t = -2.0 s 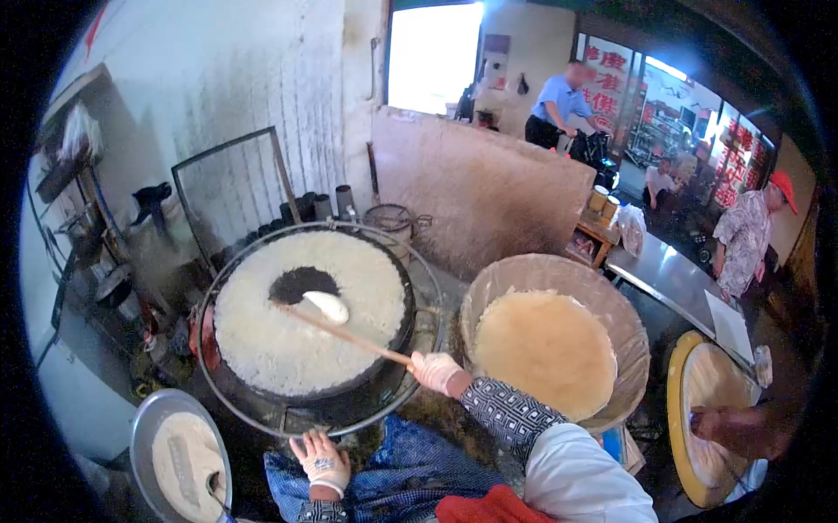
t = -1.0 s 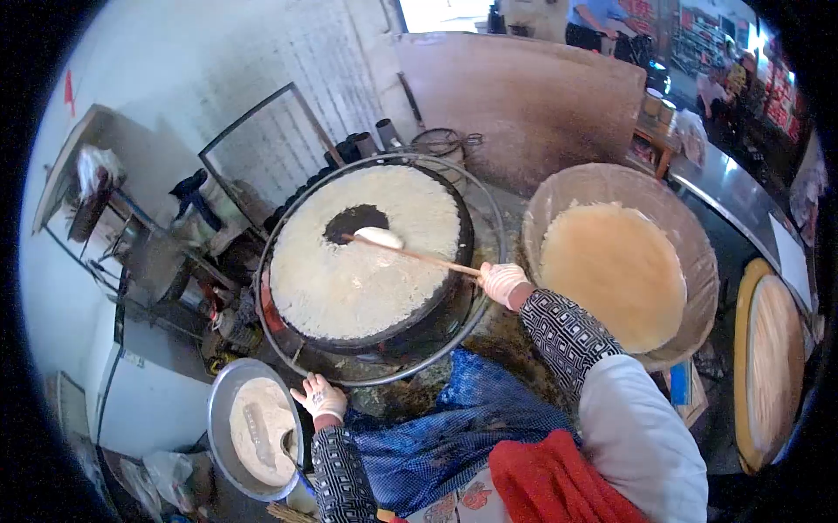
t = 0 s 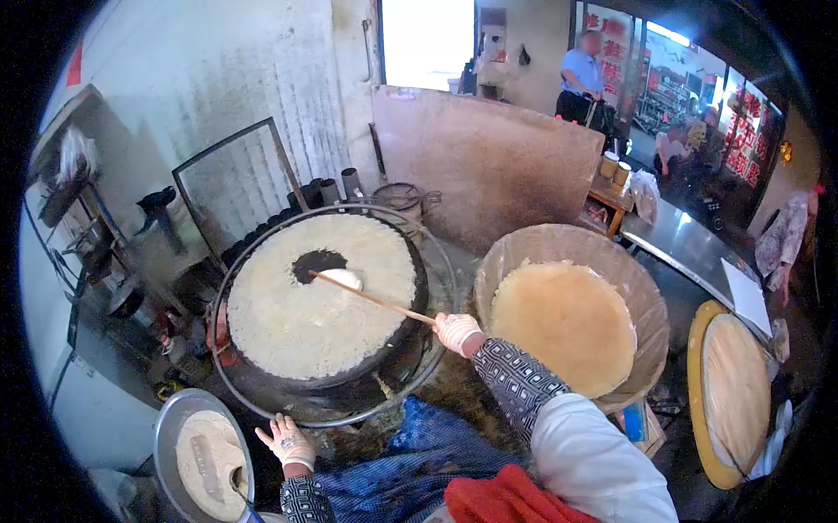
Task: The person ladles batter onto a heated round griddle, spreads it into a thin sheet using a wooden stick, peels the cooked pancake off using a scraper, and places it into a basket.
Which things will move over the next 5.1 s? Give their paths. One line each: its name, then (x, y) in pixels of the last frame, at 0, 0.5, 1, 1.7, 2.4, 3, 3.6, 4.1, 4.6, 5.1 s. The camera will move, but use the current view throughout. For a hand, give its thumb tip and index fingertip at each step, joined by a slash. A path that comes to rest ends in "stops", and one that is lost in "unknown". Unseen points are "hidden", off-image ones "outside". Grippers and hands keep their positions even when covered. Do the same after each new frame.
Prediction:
thin wooden spreading stick: (376, 299) (354, 313) (366, 293) (371, 298) (380, 314) (382, 317) (379, 323) (401, 305) (429, 329) (466, 367)
round rotating griddle with metal ring: (326, 303) (322, 302) (324, 303) (324, 306) (329, 302) (341, 304) (343, 308) (353, 310) (376, 323) (388, 332)
left hand: (306, 435)/(287, 419) (310, 427)/(289, 411) (319, 437)/(296, 418) (275, 418)/(260, 401) (343, 438)/(322, 425) (301, 425)/(286, 413) (405, 411)/(393, 403) (358, 426)/(354, 419) (332, 437)/(330, 436) (340, 445)/(338, 445)
right hand: (434, 327)/(444, 325) (422, 339)/(433, 335) (420, 318)/(431, 316) (427, 325)/(436, 322) (442, 341)/(452, 338) (446, 336)/(455, 331) (445, 340)/(452, 340) (461, 333)/(468, 328) (481, 357)/(487, 358) (503, 412)/(496, 400)

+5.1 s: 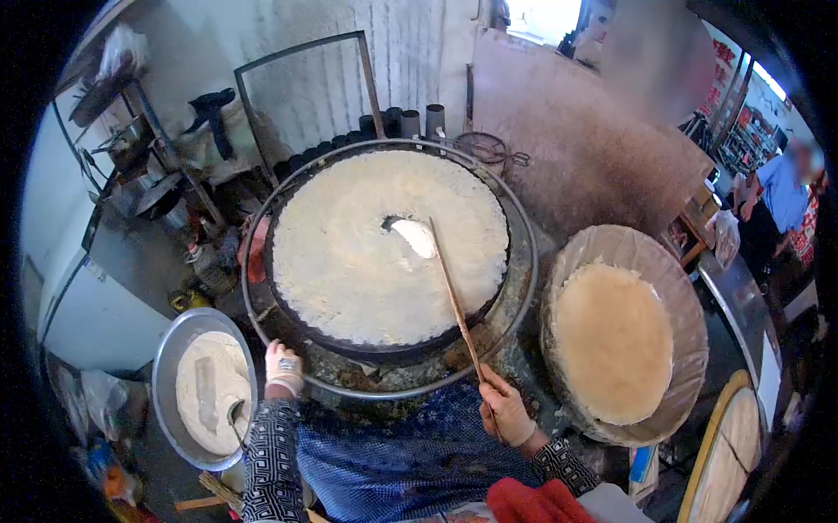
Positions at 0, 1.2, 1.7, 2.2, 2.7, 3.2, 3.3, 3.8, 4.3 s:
thin wooden spreading stick: (457, 311) (403, 301) (380, 331) (426, 371) (433, 340) (399, 331) (430, 274) (321, 359) (409, 320)
metal ladle with blue handle: (237, 426) (238, 433) (209, 394) (349, 264) (310, 299) (231, 417) (242, 429) stops
left hand: (291, 366)/(290, 366) (251, 472)/(247, 472) (237, 465)/(222, 450) (362, 343)/(337, 320) (328, 360)/(331, 365) (247, 457)/(247, 459) (251, 461)/(251, 464) (274, 395)/(259, 367) (375, 399)/(368, 398)
right hand: (485, 386)/(483, 367) (429, 352)/(424, 337) (401, 380)/(396, 364) (446, 428)/(434, 429) (467, 410)/(461, 388) (487, 369)/(475, 344) (492, 332)/(483, 309) (384, 408)/(381, 386) (452, 381)/(448, 359)

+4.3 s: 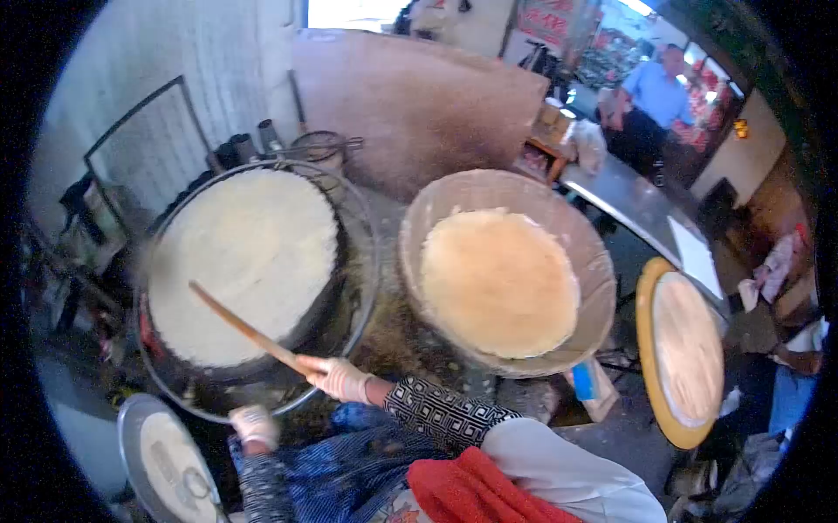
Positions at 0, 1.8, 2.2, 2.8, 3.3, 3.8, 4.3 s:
thin wooden spreading stick: (255, 335) (272, 294) (275, 303) (282, 287) (304, 209) (219, 425) outside
round rotating griddle with metal ring: (246, 275) (237, 288) (238, 287) (240, 288) (246, 293) (251, 279) (251, 279)
left hand: (271, 413)/(266, 415) (329, 384)/(309, 376) (330, 387)/(309, 373) (258, 417)/(249, 413) (198, 408)/(198, 408) (304, 423)/(299, 421) (370, 442)/(379, 432)
right hand: (312, 377)/(304, 358) (340, 338)/(330, 319) (326, 348)/(316, 332) (351, 315)/(340, 304) (339, 244)/(335, 230) (311, 460)/(303, 447) outside/(261, 520)

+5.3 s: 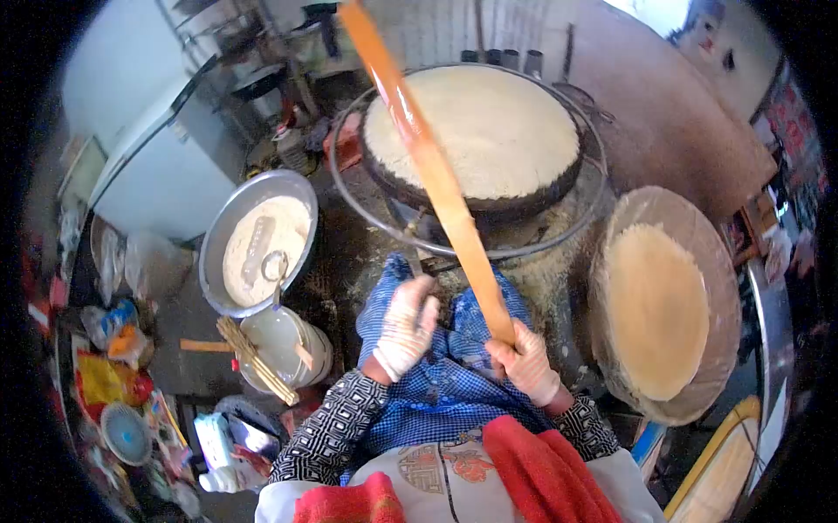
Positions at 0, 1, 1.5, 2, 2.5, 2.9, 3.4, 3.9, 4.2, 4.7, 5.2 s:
broad orange-brown wooden paddle: (436, 177) (456, 231) (524, 255) (466, 242) (510, 262) (457, 250) (425, 259) (389, 222) (495, 264) (443, 216) (442, 271)
round rotating griddle with metal ring: (471, 144) (471, 144) (471, 144) (471, 144) (471, 144) (471, 144) (457, 182) (457, 187) stops
left hand: (436, 306)/(431, 282) (446, 227)/(440, 184) (515, 266)/(524, 205) (458, 241)/(454, 191) (500, 275)/(508, 212) (455, 248)/(454, 199) (347, 267)/(348, 244) (424, 333)/(423, 305) (490, 268)/(499, 219) (439, 212)/(439, 180) (436, 273)/(435, 214)
right hand: (488, 350)/(488, 344) (480, 324)/(484, 302) (503, 392)/(527, 369) (483, 341)/(491, 322) (498, 402)/(519, 379) (470, 356)/(477, 337) (437, 350)/(447, 323) (415, 355)/(435, 315) (497, 402)/(516, 372) (465, 299)/(468, 284) (466, 398)/(485, 376)

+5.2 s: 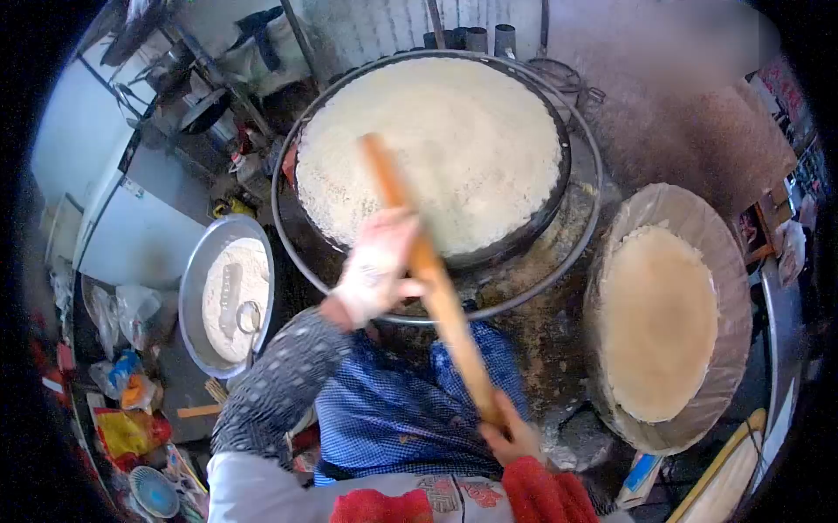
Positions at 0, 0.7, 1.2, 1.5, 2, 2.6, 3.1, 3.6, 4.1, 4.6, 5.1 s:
broad orange-brown wooden paddle: (435, 288) (371, 280) (506, 324) (452, 313) (361, 290) (543, 288) (460, 239) (448, 287) (363, 311) (300, 447) hidden
round rotating griddle with metal ring: (431, 166) (431, 166) (431, 166) (431, 166) (432, 173) (446, 163) (446, 163) (430, 167) (408, 170) stops
left hand: (429, 294)/(416, 218) (359, 263)/(342, 239) (496, 304)/(501, 245) unknown
right hand: (483, 420)/(500, 390) (425, 380)/(430, 342) (485, 443)/(491, 413) unknown

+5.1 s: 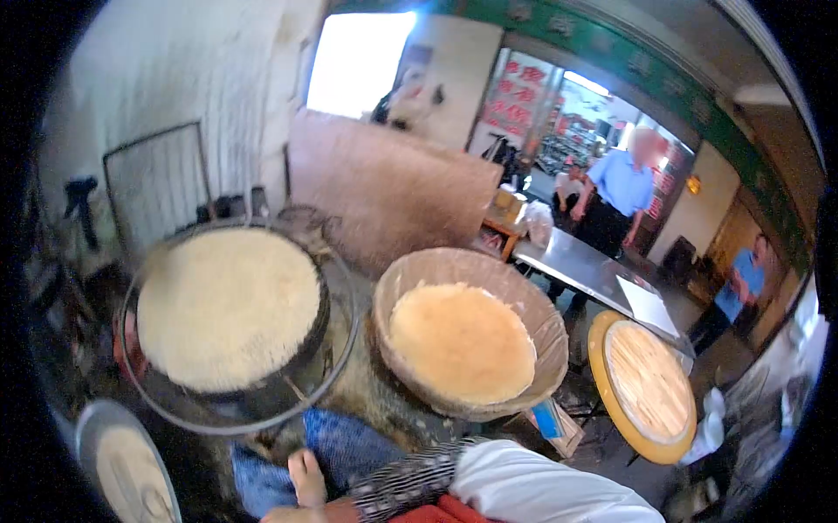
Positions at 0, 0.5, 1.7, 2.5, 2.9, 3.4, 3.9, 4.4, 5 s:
blue-handled scraper: (545, 421) (545, 421) (373, 408) (279, 388) (270, 388) (272, 394) (274, 391) (269, 391) (270, 408)
round rotating griddle with metal ring: (232, 315) (232, 315) (232, 315) (239, 322) (227, 315) (229, 321) (229, 321) (229, 321) (246, 327)
left hand: (312, 457)/(308, 452) (368, 459)/(359, 445) (351, 467)/(343, 452) (158, 414)/(156, 408) (316, 435)/(300, 431) (275, 469)/(240, 454) (268, 466)/(233, 452) (252, 482)/(217, 469) (160, 428)/(156, 398)
right hand: (270, 521)/(261, 506) (513, 446)/(539, 421) (389, 409)/(377, 399) (287, 379)/(282, 377) (278, 377)/(279, 374) (283, 378)/(283, 376) (285, 376)/(283, 374) (278, 375)/(279, 373) (288, 394)/(278, 392)

